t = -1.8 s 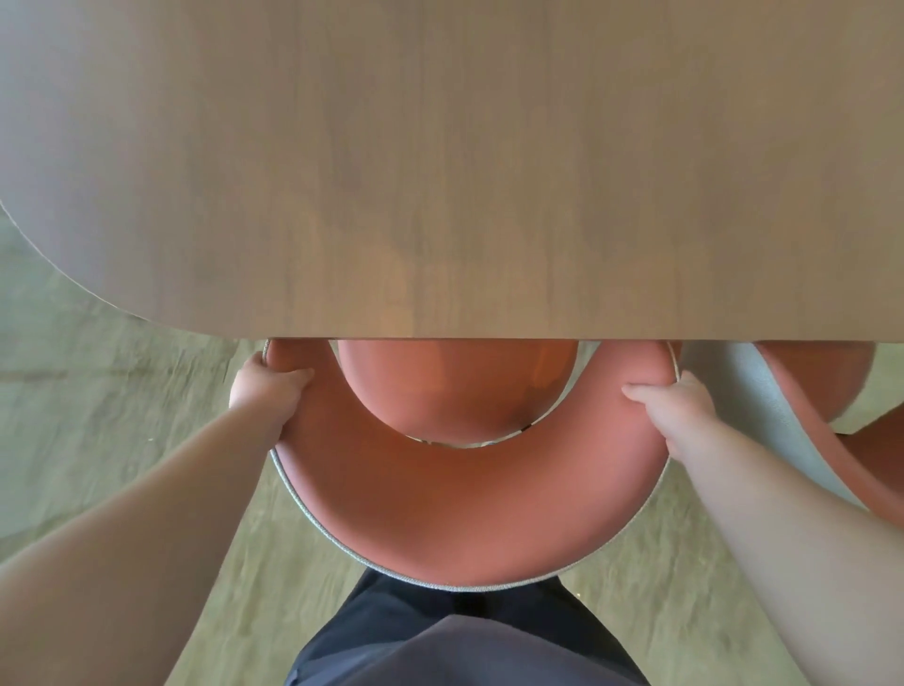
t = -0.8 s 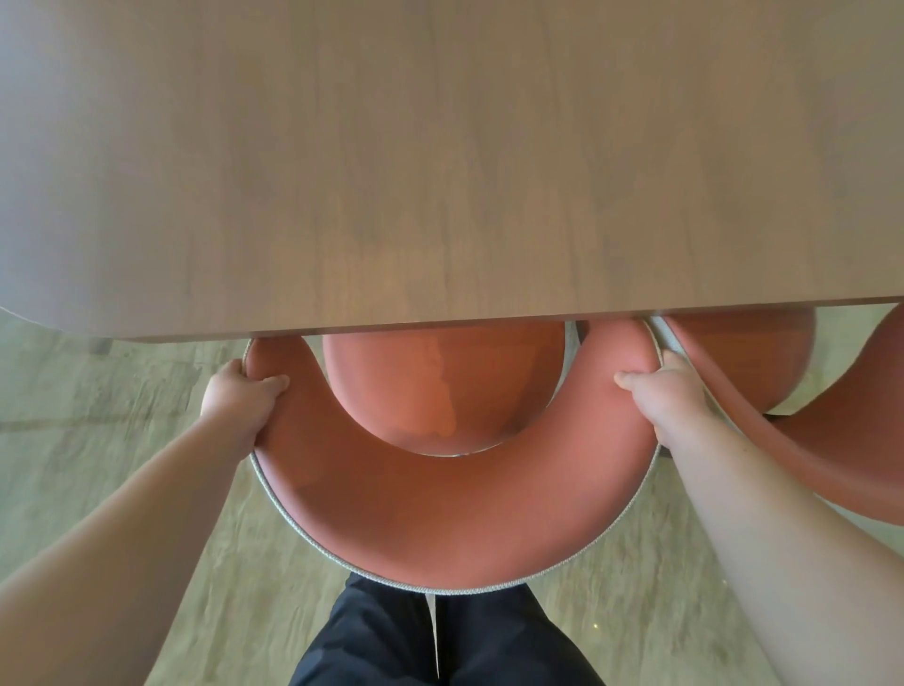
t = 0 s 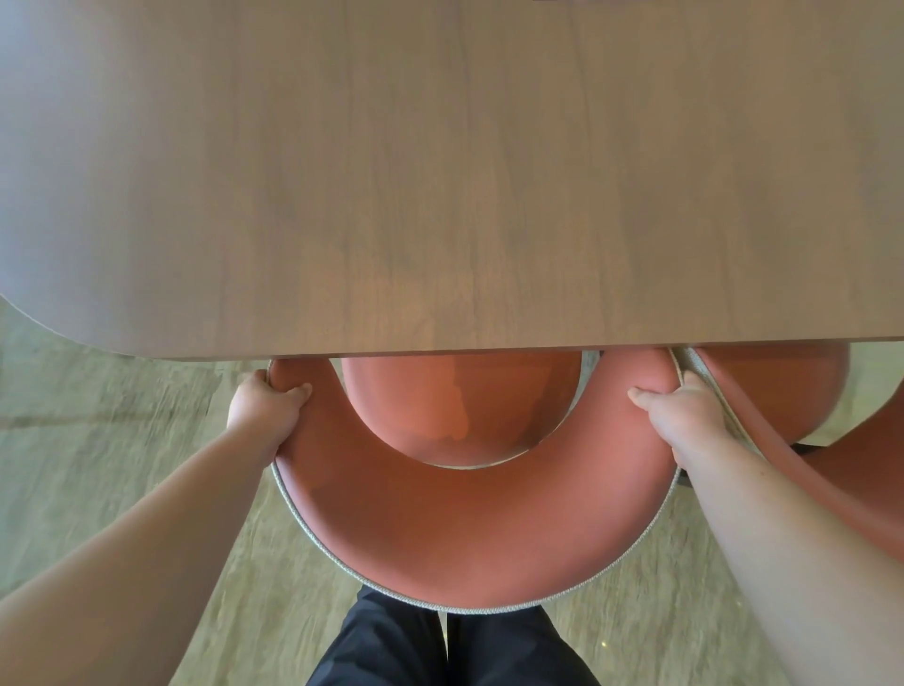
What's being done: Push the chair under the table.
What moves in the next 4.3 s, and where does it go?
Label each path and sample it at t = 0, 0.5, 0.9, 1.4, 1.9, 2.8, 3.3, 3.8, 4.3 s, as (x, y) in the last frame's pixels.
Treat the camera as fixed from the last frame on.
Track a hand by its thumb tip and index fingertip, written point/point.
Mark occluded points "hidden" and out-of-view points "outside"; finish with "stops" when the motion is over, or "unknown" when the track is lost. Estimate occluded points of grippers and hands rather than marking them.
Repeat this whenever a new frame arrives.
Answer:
coral and white curved-back chair: (473, 491) (469, 463) (469, 463) (469, 463) (469, 463) hidden hidden hidden hidden
left hand: (306, 383)/(286, 385) (258, 414)/(252, 387) outside unknown
right hand: (628, 388)/(672, 379) (657, 395)/(667, 356) (599, 438)/(567, 393) outside unknown

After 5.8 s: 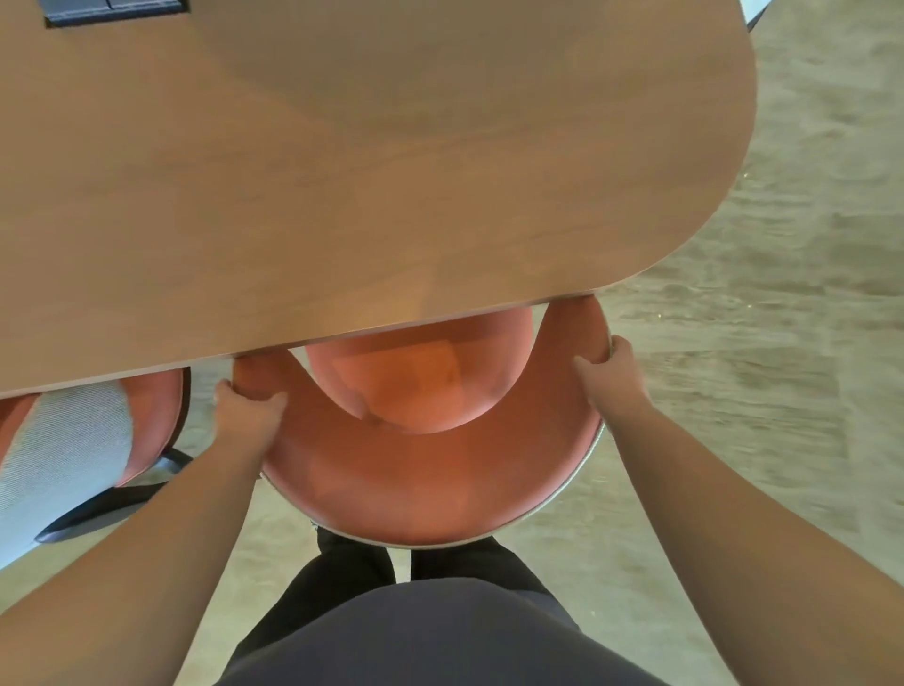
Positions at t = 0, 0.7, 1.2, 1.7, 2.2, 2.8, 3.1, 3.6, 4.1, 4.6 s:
coral and white curved-back chair: (427, 441) (438, 445) (418, 465) (382, 461) (376, 456) (368, 462) (354, 469) (337, 466) (334, 462) (311, 447)
left hand: (285, 396)/(250, 390) (281, 376)/(262, 372) (235, 401)/(222, 398) (195, 399)/(185, 400) (191, 389)/(183, 390) (185, 397)/(176, 399) (167, 407)/(156, 405) (146, 403)/(140, 401) (139, 396)/(131, 399) outside
right hand: (576, 360)/(601, 343) (566, 344)/(585, 330) (545, 362)/(559, 352) (506, 357)/(519, 347) (497, 353)/(514, 344) (496, 355)/(512, 349) (482, 360)/(497, 355) (465, 360)/(480, 354) (449, 355)/(477, 354) (382, 500)/(360, 457)

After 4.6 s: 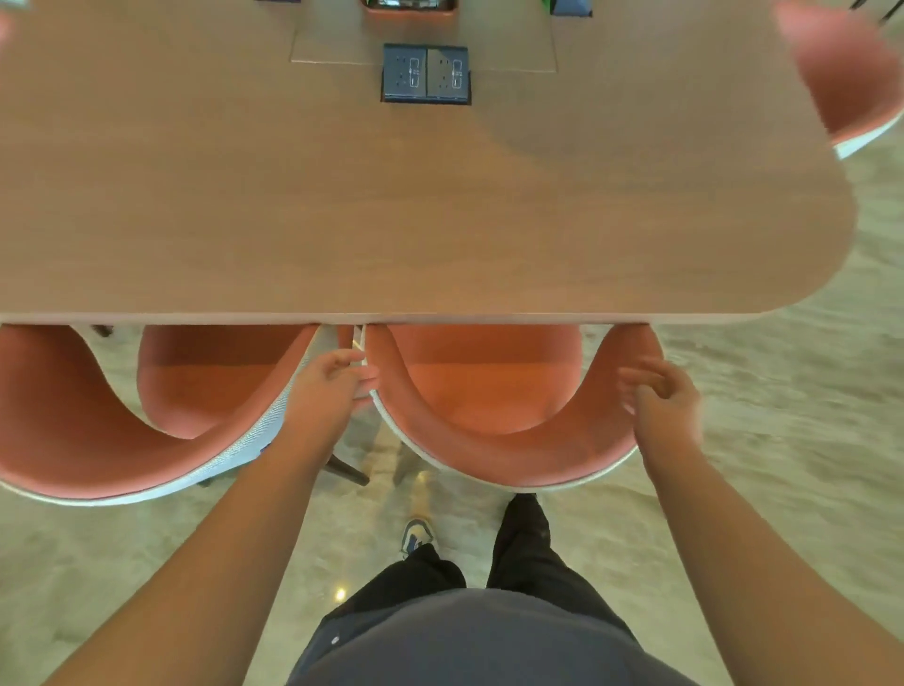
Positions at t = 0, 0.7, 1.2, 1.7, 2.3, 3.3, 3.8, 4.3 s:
coral and white curved-back chair: (155, 417) (155, 417) (155, 417) (155, 417) (212, 440) (211, 457) (225, 459) (214, 455)
left hand: (356, 376)/(363, 359) (325, 550)/(365, 550) outside outside outside (31, 354)/(22, 355) (57, 354)/(50, 355) (50, 356)/(43, 356)
right hand: (644, 400)/(633, 364) (712, 680)/(697, 647) outside (259, 476)/(238, 460) (278, 359)/(328, 358) (303, 360)/(319, 356) (324, 366)/(349, 353) (324, 361)/(348, 353)

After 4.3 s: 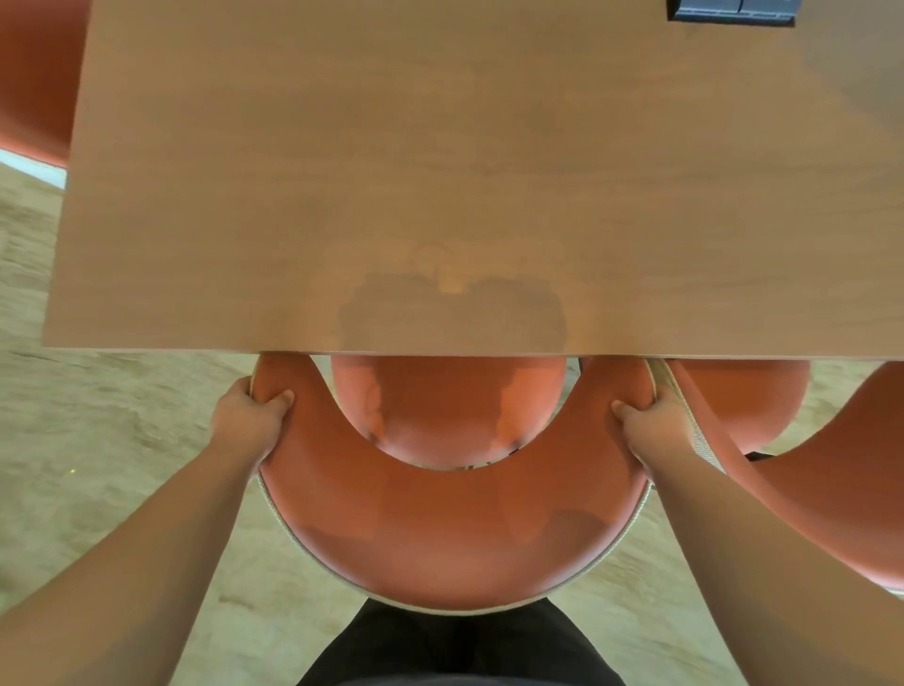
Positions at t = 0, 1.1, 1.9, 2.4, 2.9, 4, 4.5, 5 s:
coral and white curved-back chair: (455, 491) (452, 488) (432, 507) stops
left hand: (288, 390)/(275, 388) (287, 388)/(265, 395) (175, 617)/(174, 588) outside unknown
right hand: (615, 404)/(634, 390) (600, 390)/(631, 388) (597, 637)/(594, 578) outside unknown

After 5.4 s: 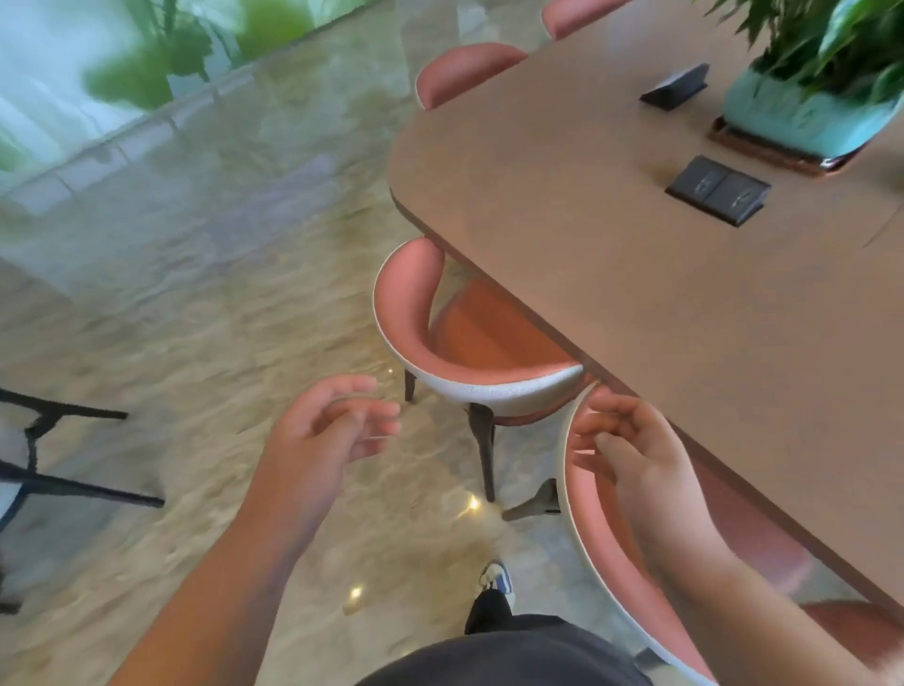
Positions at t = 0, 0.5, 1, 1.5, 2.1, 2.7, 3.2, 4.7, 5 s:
coral and white curved-back chair: (473, 337) (473, 337) (473, 337) (446, 340) (444, 363) (430, 355) (434, 346) (437, 336) (437, 336)
coral and white curved-back chair: (671, 552) (671, 552) (671, 552) hidden hidden hidden hidden (655, 538) (648, 548)
left hand: (350, 413)/(376, 389) (495, 321)/(524, 311) (432, 264)/(451, 255) (391, 257)/(389, 239) (424, 261)/(413, 256) (413, 254)/(402, 245) (411, 243)/(413, 232) (602, 409)/(579, 378) (611, 416)/(573, 392)
right hand: (606, 445)/(589, 411) (697, 455)/(687, 415) (569, 366)/(566, 340) (523, 354)/(551, 370) (541, 362)/(555, 375) (534, 357)/(542, 367) (534, 348)/(553, 360) (866, 639)/outside (834, 619)/(884, 668)

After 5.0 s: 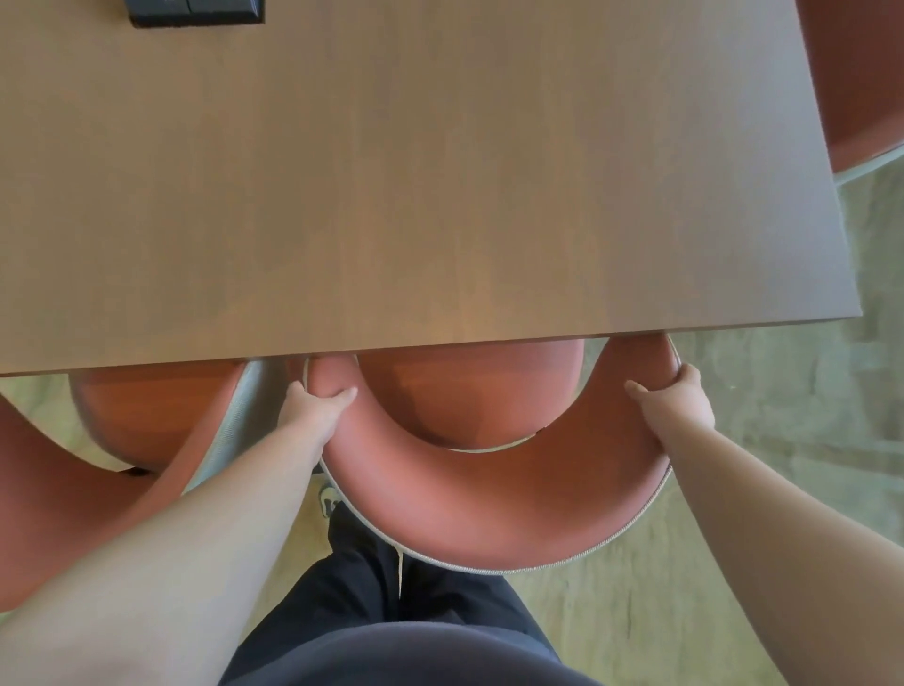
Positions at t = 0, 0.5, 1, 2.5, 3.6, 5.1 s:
coral and white curved-back chair: (487, 464) (494, 467) (476, 480) (345, 648) hidden hidden
left hand: (355, 384)/(304, 386) (341, 386)/(291, 374) (321, 395)/(289, 385) outside unknown
right hand: (627, 380)/(669, 376) (635, 380)/(661, 379) (623, 397)/(646, 400) (421, 614)/(376, 603) unknown

